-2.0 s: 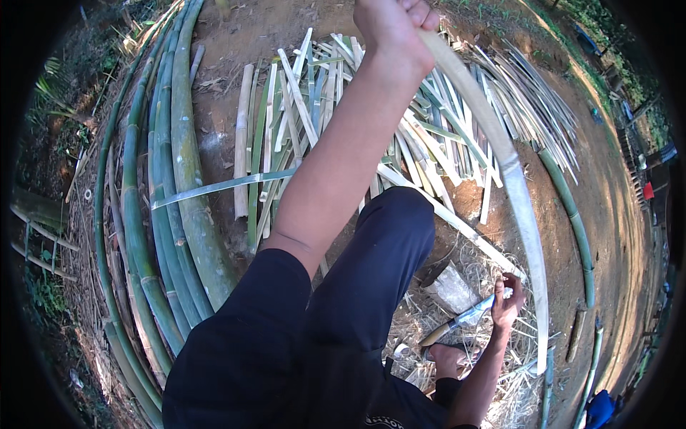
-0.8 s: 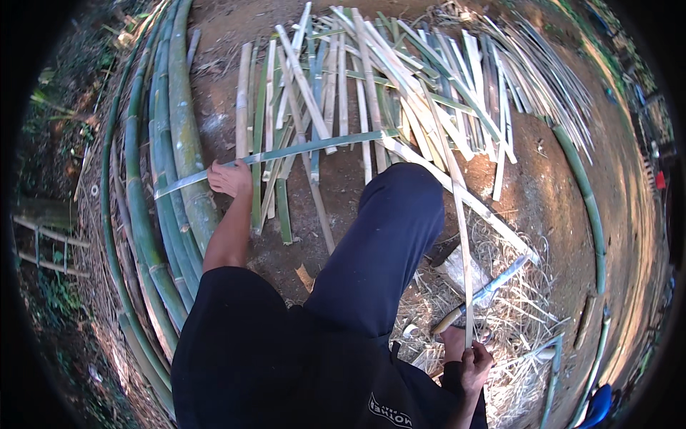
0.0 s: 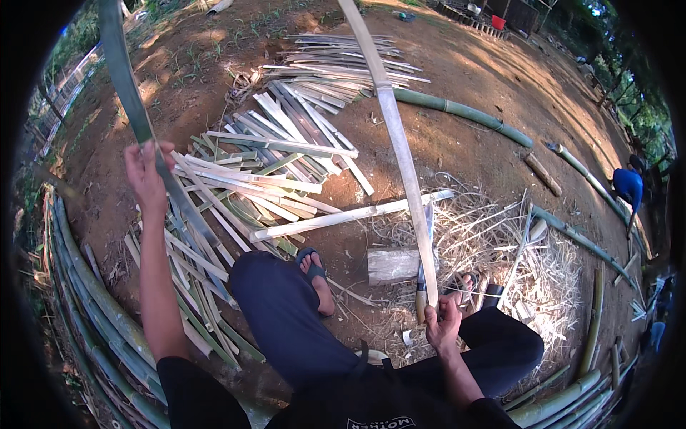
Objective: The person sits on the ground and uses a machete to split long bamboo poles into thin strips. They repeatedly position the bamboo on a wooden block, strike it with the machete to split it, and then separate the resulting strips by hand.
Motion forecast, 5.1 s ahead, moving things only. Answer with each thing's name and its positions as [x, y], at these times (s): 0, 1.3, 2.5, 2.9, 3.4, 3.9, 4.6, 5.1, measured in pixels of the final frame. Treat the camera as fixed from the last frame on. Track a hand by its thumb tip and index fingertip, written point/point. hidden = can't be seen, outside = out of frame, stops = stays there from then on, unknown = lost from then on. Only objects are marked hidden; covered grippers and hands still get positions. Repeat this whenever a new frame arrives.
pale bamboo strip: [388, 107] [306, 156] [295, 148] [291, 147] [308, 175] [308, 173] [322, 178] [320, 199]
green-skinned bamboo strip: [150, 150] [281, 151] [300, 158] [297, 157] [308, 182] [304, 180] [323, 179] [328, 194]
left hand: [148, 147]/[150, 149] [242, 118]/[273, 101] [250, 120]/[282, 109] [250, 120]/[280, 111] [226, 114]/[250, 121] [213, 119]/[239, 126] [185, 136]/[225, 111] [182, 128]/[206, 122]
right hand: [425, 306]/[435, 300] [427, 294]/[437, 278] [428, 271]/[432, 250] [419, 254]/[422, 233] [432, 248]/[423, 240] [426, 255]/[441, 225] [489, 293]/[495, 290] [478, 302]/[482, 298]

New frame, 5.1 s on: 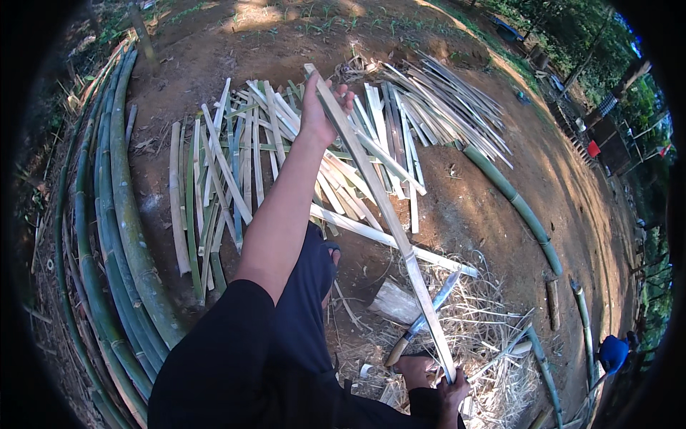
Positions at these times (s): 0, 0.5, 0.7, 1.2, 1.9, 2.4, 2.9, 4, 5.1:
pale bamboo strip: [390, 214] [390, 222] [391, 223] [387, 200] [441, 197] [454, 208] [388, 212] [387, 272] [343, 256]
green-skinned bamboo strip: [390, 212] [385, 226] [386, 226] [367, 224] [324, 190] [236, 161] [282, 193] stops
machete with wooden handle: [424, 316] [424, 316] [424, 316] [424, 316] [424, 316] [424, 316] [424, 316] [446, 320] [396, 302]
left hand: [312, 71]/[334, 82] [300, 79]/[324, 97] [303, 81]/[327, 101] [295, 89]/[316, 94] [206, 70]/[222, 81] [137, 196]/[131, 197] [196, 181]/[210, 184] [274, 171]/[289, 228] [246, 111]/[272, 150]
right hand: [446, 376]/[452, 375] [446, 377]/[454, 375] [445, 379]/[455, 375] [426, 372]/[436, 370] [443, 342]/[445, 345] [440, 344]/[445, 350] [420, 343]/[431, 349] [417, 337]/[416, 338] [390, 334]/[392, 337]

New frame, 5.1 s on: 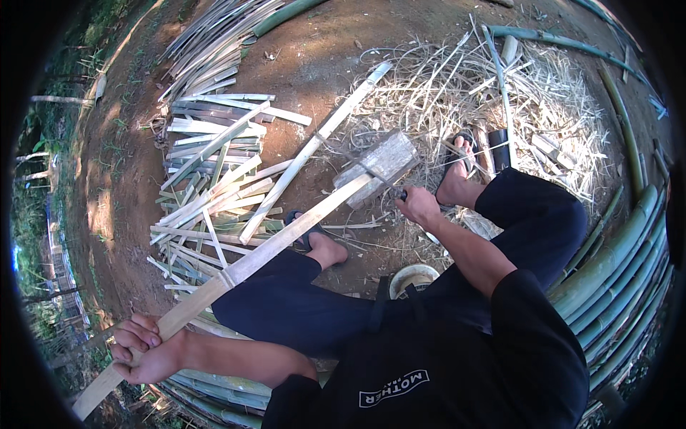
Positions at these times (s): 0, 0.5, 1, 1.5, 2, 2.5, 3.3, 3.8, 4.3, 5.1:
pale bamboo strip: [227, 279] [217, 270] [218, 279] [217, 278] [233, 276] [260, 323] [299, 333] [315, 335] [304, 325] [303, 324]
machete with wooden handle: [370, 172] [365, 168] [361, 168] [358, 171] [380, 153] [247, 331] [292, 264] [283, 323] [268, 365] [264, 349]
left hand: [109, 361]/[123, 350] [105, 345]/[120, 335] [109, 358]/[125, 346] [110, 358]/[123, 340] [124, 409]/[111, 365] unknown
right hand: [398, 198]/[406, 194] [396, 193]/[404, 191] [393, 197]/[402, 195] [398, 193]/[405, 191] [398, 192]/[406, 192] [333, 358]/[357, 321] [358, 327]/[388, 313] [367, 347]/[391, 324] [360, 355]/[380, 325] [351, 360]/[376, 332]

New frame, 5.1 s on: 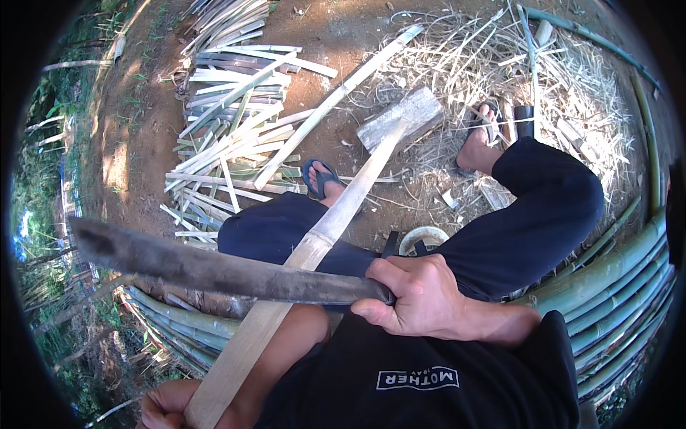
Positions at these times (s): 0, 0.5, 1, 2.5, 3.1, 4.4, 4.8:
pale bamboo strip: [308, 254] [311, 253] [310, 251] [313, 252] [307, 280] [324, 270] [324, 264]
machete with wooden handle: [263, 281] [265, 286] [286, 238] [315, 176] [272, 237] [319, 192] [321, 193]
right hand: [352, 300]/[382, 276] [362, 293]/[393, 270] [362, 281]/[391, 264] [349, 224]/[366, 257] [332, 256]/[348, 278] [358, 236]/[385, 275] [358, 239]/[379, 273]

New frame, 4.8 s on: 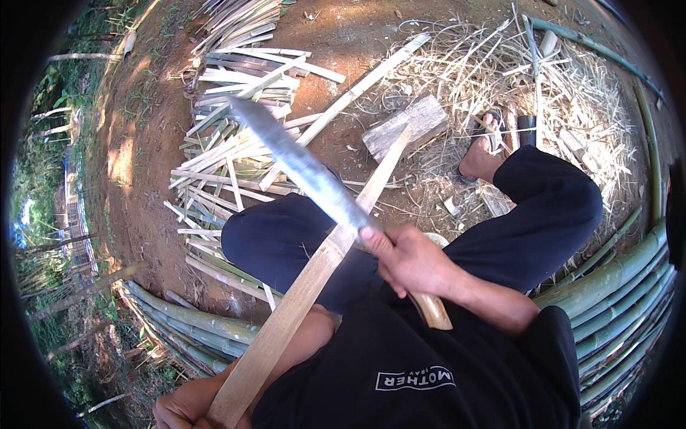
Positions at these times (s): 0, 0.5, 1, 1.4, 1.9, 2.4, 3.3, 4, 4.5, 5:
pale bamboo strip: [325, 260] [310, 258] [313, 261] [305, 264] [240, 213] [224, 209] [230, 158] [235, 189] [281, 174] [306, 134]
machete with wooden handle: [325, 191] [303, 202] [335, 185] [289, 232] [416, 133] [401, 127] [424, 125] [428, 123] [433, 134] [306, 47]
left hand: outside outside outside outside [102, 331]/[114, 308] [93, 301]/[105, 280] [194, 174]/[204, 152] [176, 169]/[182, 164] [236, 131]/[247, 129] [294, 91]/[291, 84]
right hand: [359, 236]/[378, 272] [351, 239]/[371, 267] [370, 212]/[390, 249] [348, 255]/[366, 283] [430, 162]/[434, 160] [428, 161]/[429, 157] [436, 157]/[441, 151] [435, 155]/[450, 147] [439, 164]/[444, 166] [373, 76]/[376, 68]

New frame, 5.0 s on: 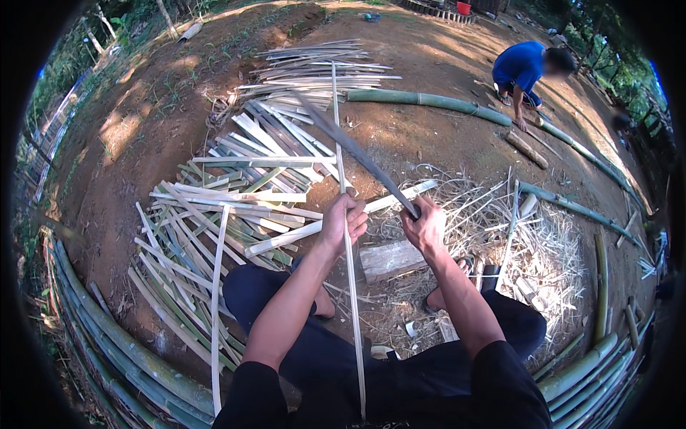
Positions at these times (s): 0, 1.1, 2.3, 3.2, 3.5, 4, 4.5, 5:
pale bamboo strip: [347, 236] [402, 287] [394, 286] [390, 301] [385, 309] [382, 307] [379, 311] [395, 321]
machete with wooden handle: [370, 166] [397, 228] [368, 256] [389, 243] [415, 229] [381, 253] [397, 247] [447, 229]
left hand: [353, 199]/[355, 192] [401, 303]/[393, 303] [379, 323]/[378, 317] [359, 366]/[359, 357] [355, 371]/[354, 362] [356, 371]/[354, 362] [354, 371]/[353, 363] [359, 389]/[355, 381]
right hand: [407, 212]/[411, 207] [432, 267]/[441, 264] [414, 284]/[422, 276] [415, 287]/[422, 282] [427, 276]/[433, 274] [418, 281]/[424, 277] [425, 276]/[429, 276] [451, 262]/[457, 264]

